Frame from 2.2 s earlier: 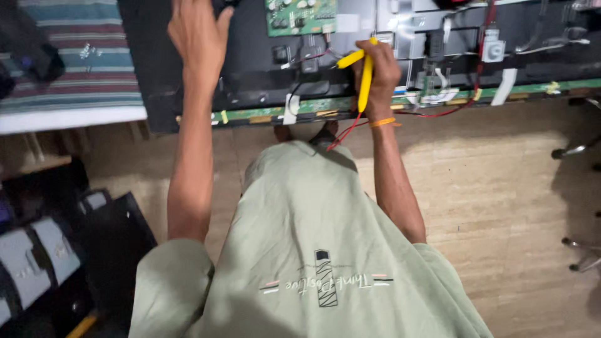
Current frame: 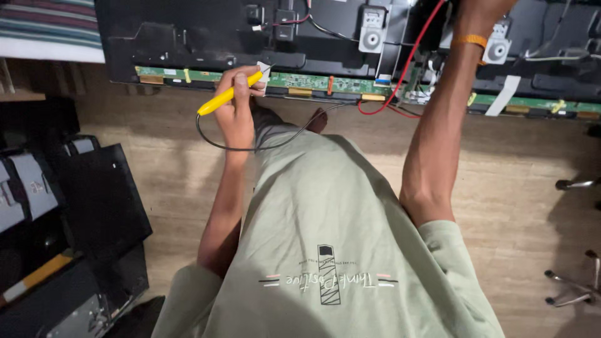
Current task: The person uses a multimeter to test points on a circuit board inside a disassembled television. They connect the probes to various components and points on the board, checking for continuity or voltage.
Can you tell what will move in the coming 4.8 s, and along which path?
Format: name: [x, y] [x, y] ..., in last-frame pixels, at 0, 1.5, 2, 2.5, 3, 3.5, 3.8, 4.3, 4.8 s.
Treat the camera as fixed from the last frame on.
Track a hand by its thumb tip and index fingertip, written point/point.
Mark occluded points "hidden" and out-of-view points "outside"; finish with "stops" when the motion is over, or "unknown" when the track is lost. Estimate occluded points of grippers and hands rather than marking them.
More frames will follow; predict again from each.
yellow probe with black lead: [228, 95] [360, 63] stops
yellow probe with red lead: hidden hidden hidden hidden [395, 129] [402, 122] [401, 150] [368, 116] [344, 106]
left hand: [241, 76]/[254, 70] [352, 71]/[366, 36] [317, 81]/[317, 62] [261, 103]/[259, 94] [259, 108]/[262, 104] [259, 109]/[261, 105] [279, 101]/[276, 97] [281, 80]/[283, 74] [282, 73]/[279, 65]

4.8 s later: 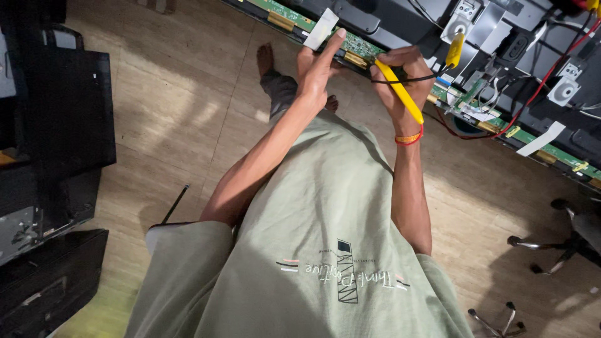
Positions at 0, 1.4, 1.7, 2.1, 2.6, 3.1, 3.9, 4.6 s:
right hand: [371, 62]/[382, 53] [362, 57]/[372, 49] stops

